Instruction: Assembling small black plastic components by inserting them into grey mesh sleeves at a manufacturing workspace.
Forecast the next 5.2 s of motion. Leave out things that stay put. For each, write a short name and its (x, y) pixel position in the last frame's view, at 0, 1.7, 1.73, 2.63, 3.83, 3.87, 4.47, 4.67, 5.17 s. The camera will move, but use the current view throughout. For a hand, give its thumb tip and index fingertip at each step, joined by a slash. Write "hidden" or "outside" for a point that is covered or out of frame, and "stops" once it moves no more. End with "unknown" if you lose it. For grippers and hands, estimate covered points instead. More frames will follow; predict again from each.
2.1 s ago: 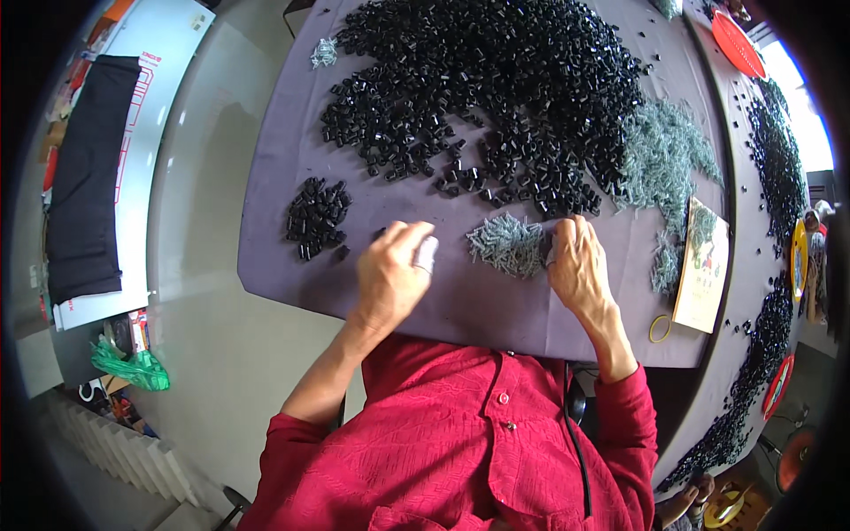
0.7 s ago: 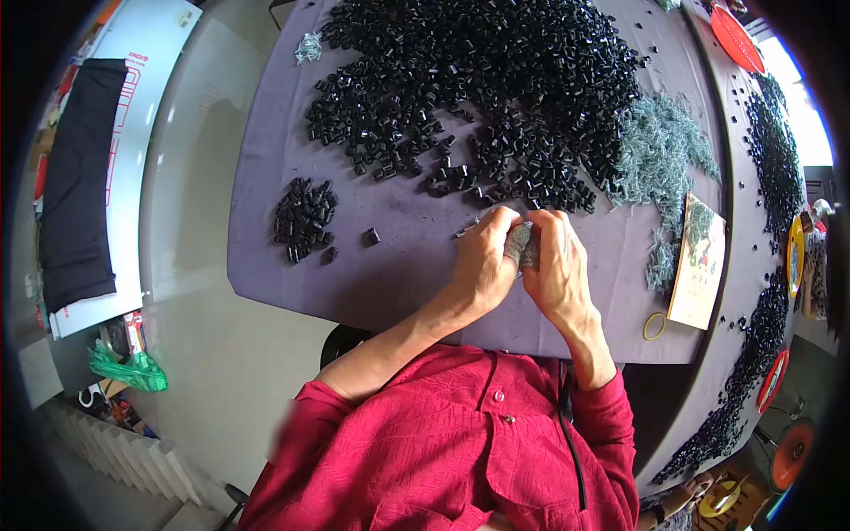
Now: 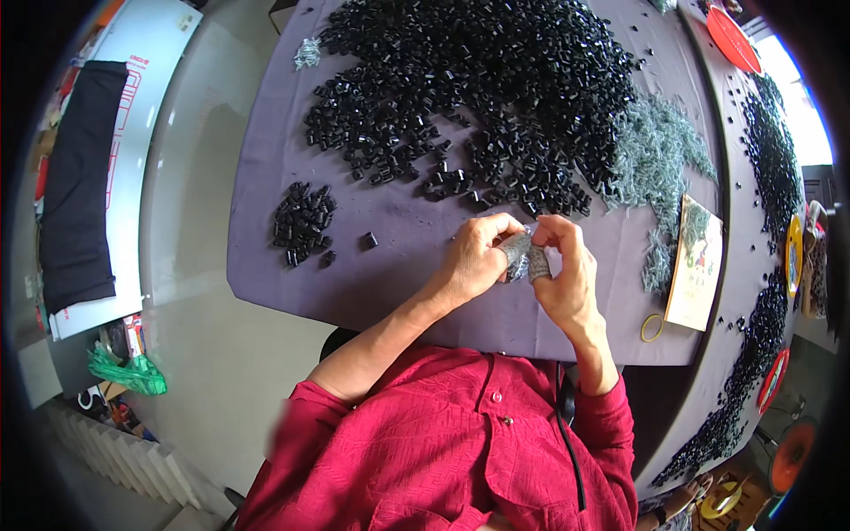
small black plastic piece: hidden hidden hidden hidden hidden hidden (555, 251) (551, 259) (537, 268)
left hand: (521, 239)/(525, 241) (519, 235)/(527, 236) (517, 235)/(524, 237) (497, 214)/(504, 216) (548, 231)/(555, 227) (547, 232)/(554, 227) (543, 257)/(557, 244) (543, 261)/(547, 252) (527, 269)/(537, 260)
right hand: (541, 262)/(541, 220) (542, 253)/(536, 239) (542, 254)/(535, 241) (564, 244)/(559, 241) (567, 265)/(567, 254) (567, 264)/(567, 254) (568, 273)/(570, 259) (562, 275)/(562, 263) (562, 296)/(550, 267)

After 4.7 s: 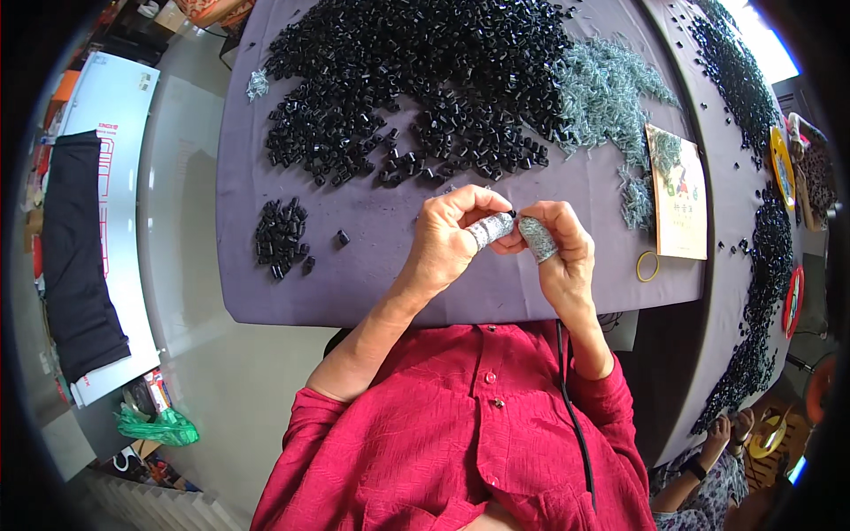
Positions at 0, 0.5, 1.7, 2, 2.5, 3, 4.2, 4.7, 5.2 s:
small black plastic piece: (513, 214) (503, 227) (398, 209) (404, 211) (429, 210) (454, 224) hidden hidden hidden
left hand: (505, 218)/(507, 207) (494, 230)/(502, 219) (388, 217)/(392, 206) (396, 216)/(400, 209) (416, 217)/(425, 202) (443, 232)/(453, 221) (457, 260)/(461, 243) (469, 259)/(468, 260) (469, 262)/(469, 264)
right hand: (530, 228)/(525, 215) (537, 249)/(514, 222) (434, 150)/(408, 139) (414, 135)/(399, 129) (468, 212)/(451, 184) (477, 239)/(462, 220) (480, 271)/(460, 246) (497, 265)/(477, 252) (487, 268)/(482, 262)

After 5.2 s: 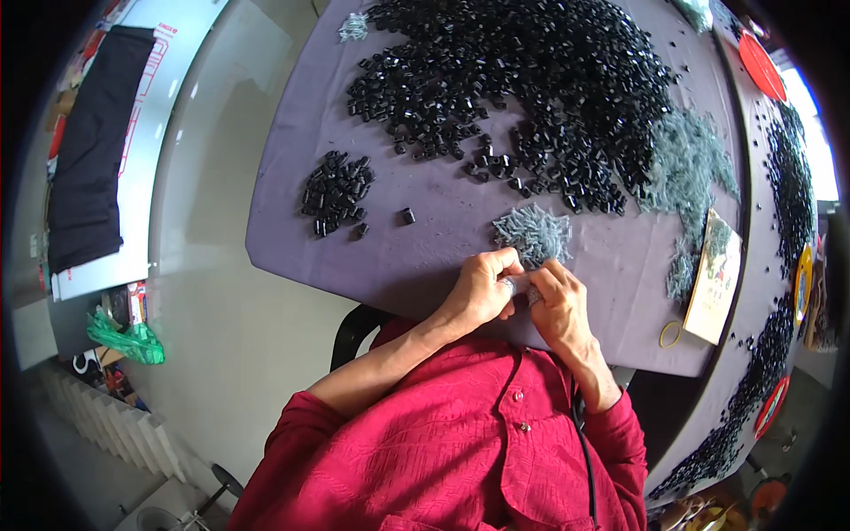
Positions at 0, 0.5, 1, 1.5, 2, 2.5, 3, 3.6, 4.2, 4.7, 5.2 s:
left hand: (520, 279)/(520, 281) (506, 278)/(512, 273) (397, 209)/(395, 201) (426, 185)/(425, 177) (465, 119)/(464, 111) (461, 119)/(458, 107) (562, 246)/(572, 238) (552, 233)/(547, 231) (472, 123)/(472, 113) (469, 123)/(469, 119) (546, 244)/(558, 238)
right hand: (534, 290)/(533, 283) (542, 295)/(537, 277) (571, 269)/(568, 252) (572, 275)/(577, 251) (577, 279)/(575, 251) (579, 271)/(576, 242) (575, 252)/(579, 229) (584, 259)/(585, 241) (593, 268)/(589, 244) (591, 260)/(586, 244) (575, 268)/(582, 246)

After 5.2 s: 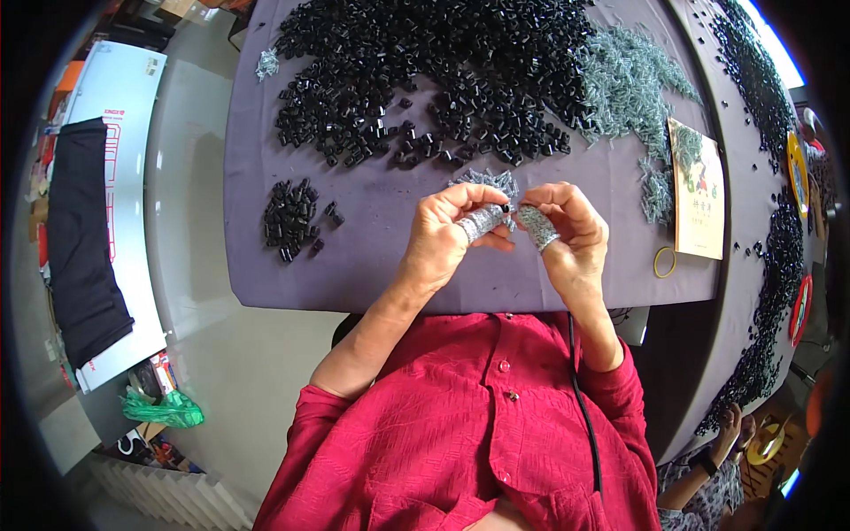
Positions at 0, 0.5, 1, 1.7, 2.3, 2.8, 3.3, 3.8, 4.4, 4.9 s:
small black plastic piece: (506, 208) (507, 225) (477, 199) hidden hidden (504, 214) hidden hidden hidden hidden
black plastic cap: hidden hidden hidden hidden (536, 180) (516, 211) (501, 229) hidden hidden hidden
left hand: (492, 208)/(502, 198) (495, 225)/(508, 217) (468, 202)/(473, 194) (479, 208)/(485, 198) (488, 207)/(490, 198) (494, 216)/(500, 205) (485, 232)/(496, 224) (482, 242)/(491, 223) (463, 253)/(473, 239) (471, 252)/(474, 246)
right hand: (530, 223)/(528, 199) (532, 246)/(520, 218) (543, 194)/(524, 177) (529, 168)/(526, 162) (544, 196)/(537, 173) (521, 224)/(515, 201) (516, 240)/(507, 225) (512, 252)/(500, 236) (485, 270)/(471, 244) (492, 263)/(482, 249)

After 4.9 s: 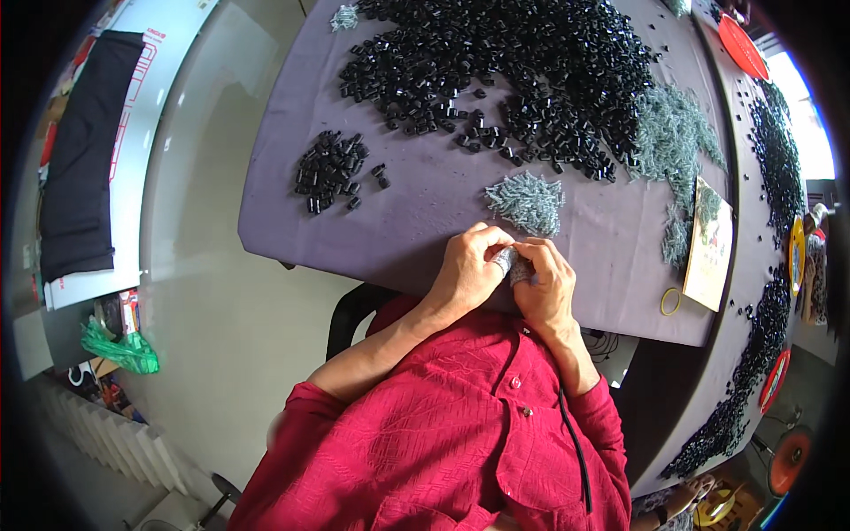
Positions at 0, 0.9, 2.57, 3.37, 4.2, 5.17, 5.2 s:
left hand: (502, 250)/(507, 245) (502, 252)/(510, 250) (402, 137)/(404, 123) (425, 125)/(426, 113) (455, 95)/(456, 91) (552, 194)/(558, 186) (555, 196)/(560, 188)
right hand: (522, 265)/(519, 248) (518, 262)/(518, 251) (601, 219)/(590, 196) (591, 224)/(584, 204) (592, 216)/(586, 192) (580, 216)/(570, 190) (579, 219)/(569, 190)

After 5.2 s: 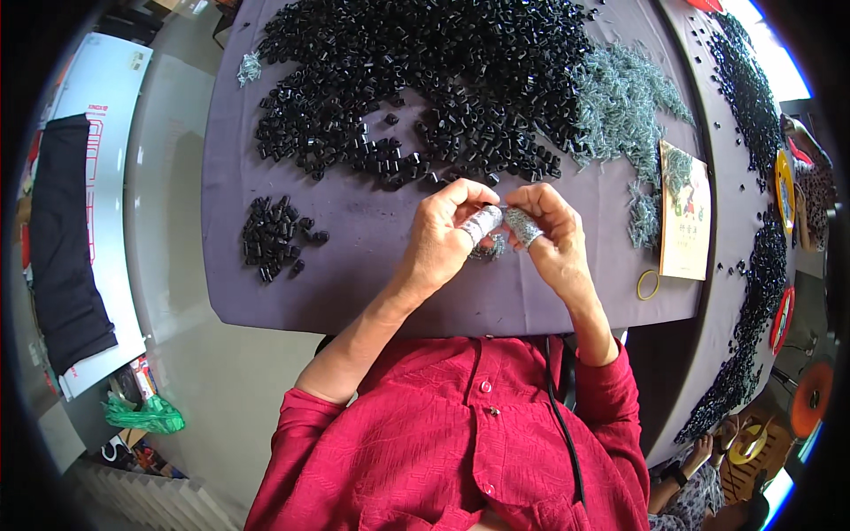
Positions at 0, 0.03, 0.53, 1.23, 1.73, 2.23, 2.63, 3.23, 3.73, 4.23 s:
left hand: (491, 211)/(496, 201) (494, 212)/(499, 202) (493, 213)/(496, 204) (479, 209)/(485, 198) (478, 214)/(484, 201) (482, 223)/(496, 209) (480, 227)/(496, 216) (473, 227)/(477, 203) (463, 223)/(471, 216) (452, 206)/(458, 199)
right hand: (528, 225)/(511, 201) (527, 228)/(509, 202) (521, 240)/(509, 205) (518, 237)/(496, 206) (518, 238)/(495, 208) (513, 226)/(513, 219) (519, 244)/(507, 224) (513, 246)/(495, 230) (496, 233)/(484, 222) (523, 196)/(508, 175)

